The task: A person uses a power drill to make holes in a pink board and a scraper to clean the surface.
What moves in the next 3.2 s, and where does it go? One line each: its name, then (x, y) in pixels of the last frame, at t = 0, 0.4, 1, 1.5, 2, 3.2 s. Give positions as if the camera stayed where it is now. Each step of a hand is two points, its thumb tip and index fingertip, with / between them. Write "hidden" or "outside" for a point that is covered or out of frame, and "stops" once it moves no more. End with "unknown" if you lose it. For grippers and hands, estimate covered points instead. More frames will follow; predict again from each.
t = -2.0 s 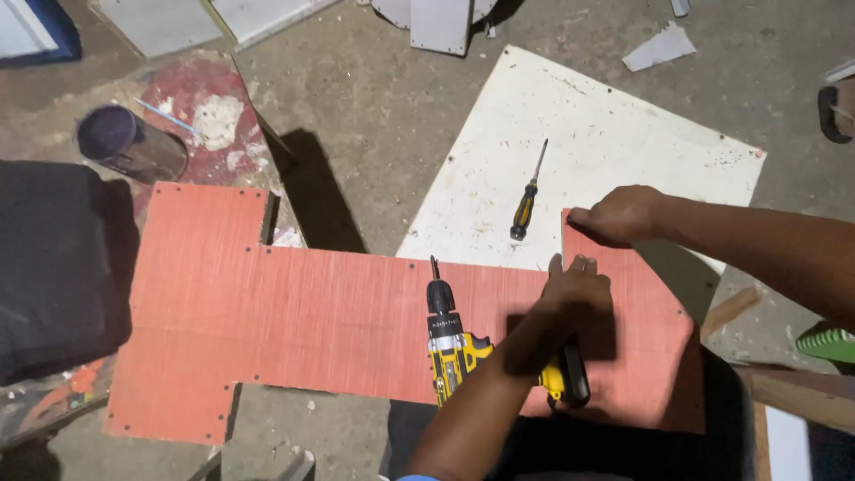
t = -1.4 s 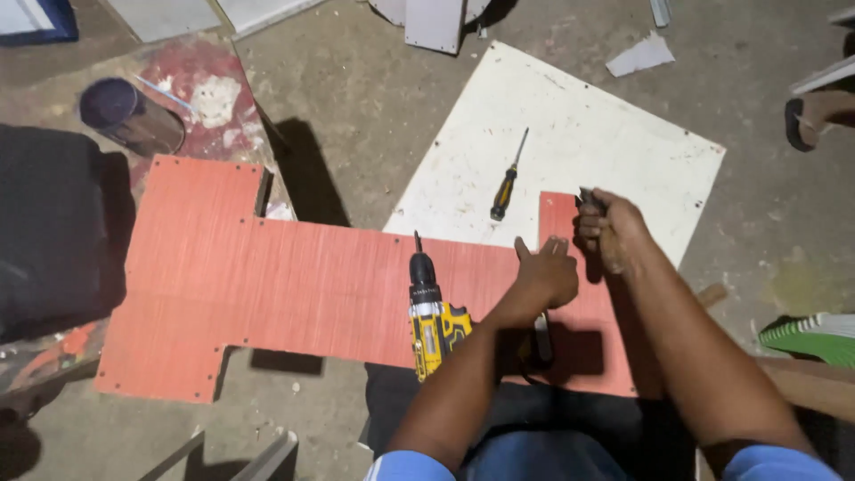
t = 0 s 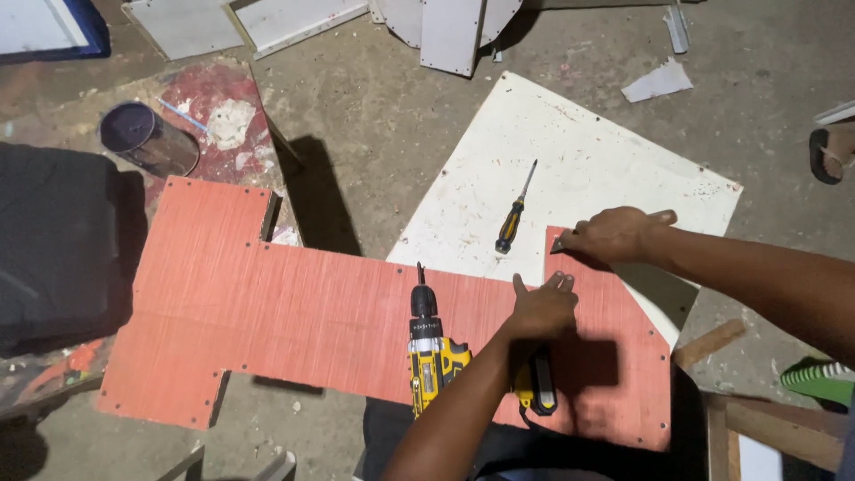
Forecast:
metal scraper with wooden handle: (608, 231) (604, 234) (579, 269) (595, 252) (606, 257) (621, 364)
left hand: (572, 314)/(574, 300) (572, 312)/(575, 301) (564, 311)/(575, 290) (569, 310)/(579, 295) (574, 311)/(578, 295) (520, 240)/(524, 244)
right hand: (587, 247)/(570, 241) (565, 247)/(572, 246) (565, 233)/(560, 243) (566, 230)/(566, 242) (573, 231)/(576, 249) (586, 365)/(594, 335)

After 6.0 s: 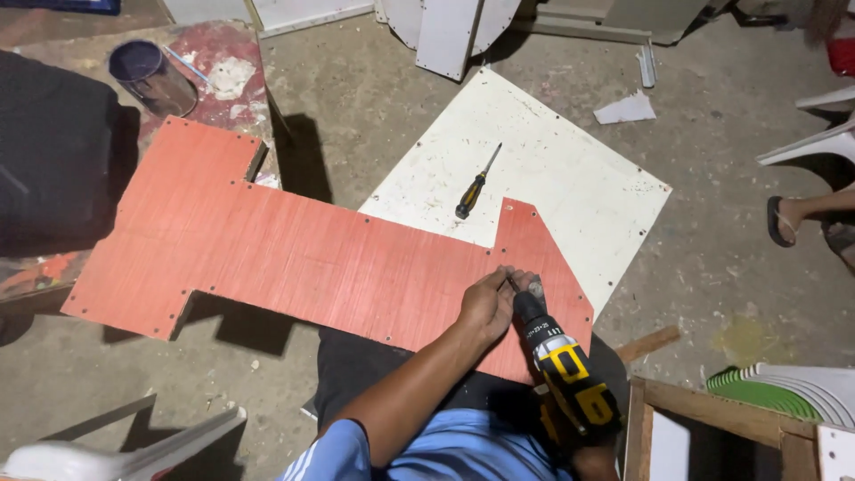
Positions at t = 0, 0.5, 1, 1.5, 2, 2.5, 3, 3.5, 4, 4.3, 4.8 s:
yellow and black cordless drill: hidden (581, 299) (584, 227) (582, 203) (560, 174) (552, 173) (547, 171) (556, 173) (540, 184) (718, 247) (700, 454)
left hand: (500, 269)/(509, 273) (514, 232)/(522, 227) (521, 213)/(519, 203) (519, 211)/(522, 209) (571, 140)/(565, 138) (555, 143)/(552, 140) (551, 137)/(548, 137) (562, 143)/(558, 140) (518, 143)/(515, 137) (516, 237)/(519, 216) (535, 230)/(528, 206)

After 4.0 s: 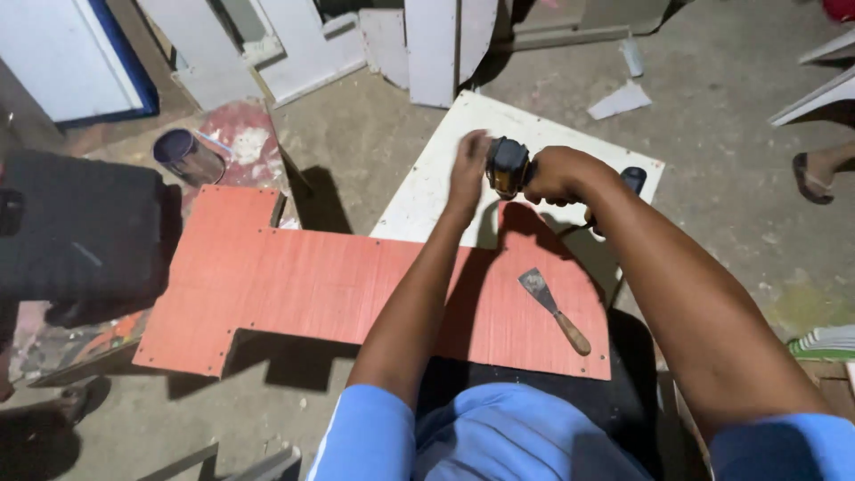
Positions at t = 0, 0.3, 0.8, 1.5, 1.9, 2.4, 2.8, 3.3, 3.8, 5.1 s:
yellow and black cordless drill: (516, 168) (685, 193) (733, 409) (720, 373) (727, 382) (698, 381) (707, 390) (730, 340) (708, 270) (570, 220)
left hand: (484, 135)/(484, 131) (503, 220)/(504, 201) (526, 214)/(518, 194) (543, 215)/(535, 192) (532, 209)/(530, 199) (526, 198)/(520, 196) (530, 197)/(521, 194) (498, 250)/(497, 240) (508, 261)/(508, 230) (504, 238)/(490, 246)
right hand: (539, 194)/(542, 192) (657, 229)/(660, 211) (688, 435)/(707, 428) (684, 379)/(681, 378) (677, 379)/(673, 381) (660, 388)/(659, 384) (670, 379)/(666, 373) (687, 348)/(690, 345) (672, 284)/(684, 275) (550, 245)/(572, 230)

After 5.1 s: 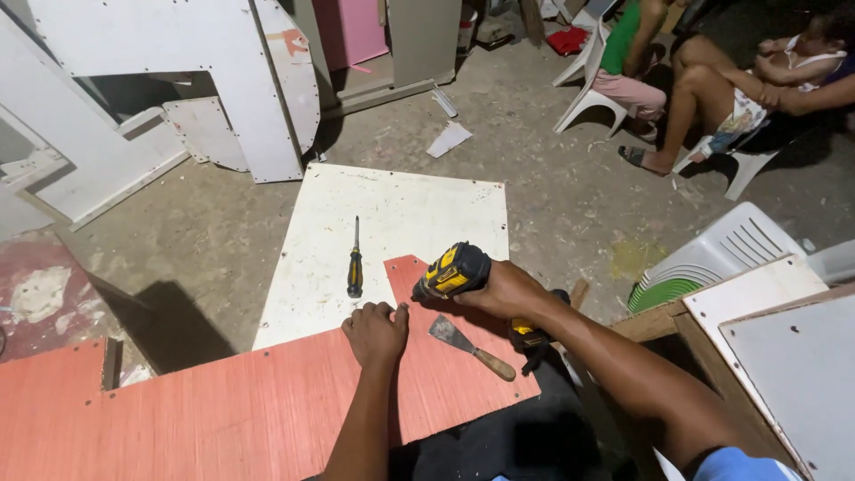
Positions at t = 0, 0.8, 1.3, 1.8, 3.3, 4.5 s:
yellow and black cordless drill: (458, 274) (459, 272) (457, 270) (470, 260) (442, 252) (449, 254)
right hand: (450, 303)/(462, 281) (452, 299)/(463, 279) (452, 297)/(461, 276) (453, 300)/(470, 278) (447, 279)/(430, 276) (456, 285)/(463, 287)

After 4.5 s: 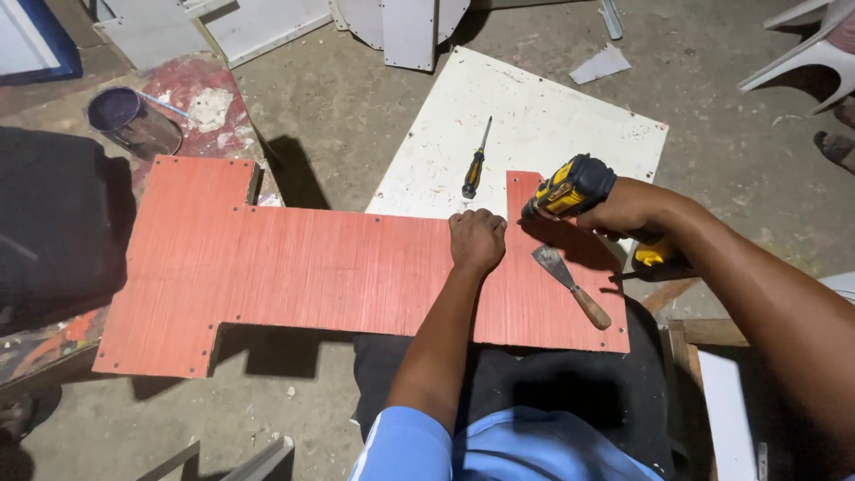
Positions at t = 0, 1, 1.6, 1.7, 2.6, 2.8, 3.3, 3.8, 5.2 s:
yellow and black cordless drill: (577, 190) (664, 218) (487, 317) (452, 309) (433, 299) stops
metal scraper with wooden handle: (573, 287) (573, 287) (573, 287) (573, 287) (578, 286) (575, 256) (561, 243) (563, 240) (558, 249)
left hand: (502, 224)/(502, 226) (518, 232)/(519, 231) (411, 227)/(412, 226) (390, 229)/(392, 223) (497, 228)/(504, 217) (493, 225)/(509, 223) (498, 227)/(512, 226) (506, 219)/(518, 218) (499, 209)/(511, 198)
right hand: (584, 224)/(590, 228) (658, 265)/(651, 256) (523, 354)/(521, 299) (488, 340)/(485, 290) (563, 282)/(572, 267) (555, 236)/(559, 238) (537, 226)/(537, 240) (538, 223)/(540, 239) (527, 217)/(533, 226)

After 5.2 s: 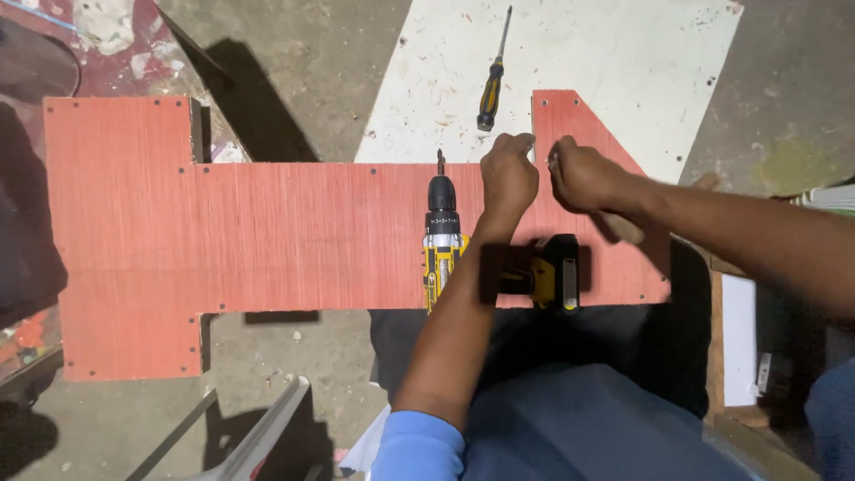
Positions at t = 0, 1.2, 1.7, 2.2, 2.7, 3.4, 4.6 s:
metal scraper with wooden handle: (596, 206) (586, 198) (588, 161) (597, 190) (649, 241) (624, 203) (606, 203)
left hand: (517, 152)/(530, 135) (524, 169)/(533, 160) (525, 167)/(535, 158) (523, 161)/(529, 142) (551, 187)/(552, 181) (519, 173)/(530, 170) (524, 161)/(536, 161)
right hand: (555, 165)/(560, 173) (567, 168)/(565, 176) (557, 156)/(571, 162) (575, 158)/(574, 163) (620, 194)/(614, 191) (590, 195)/(582, 178) (575, 159)/(571, 181)

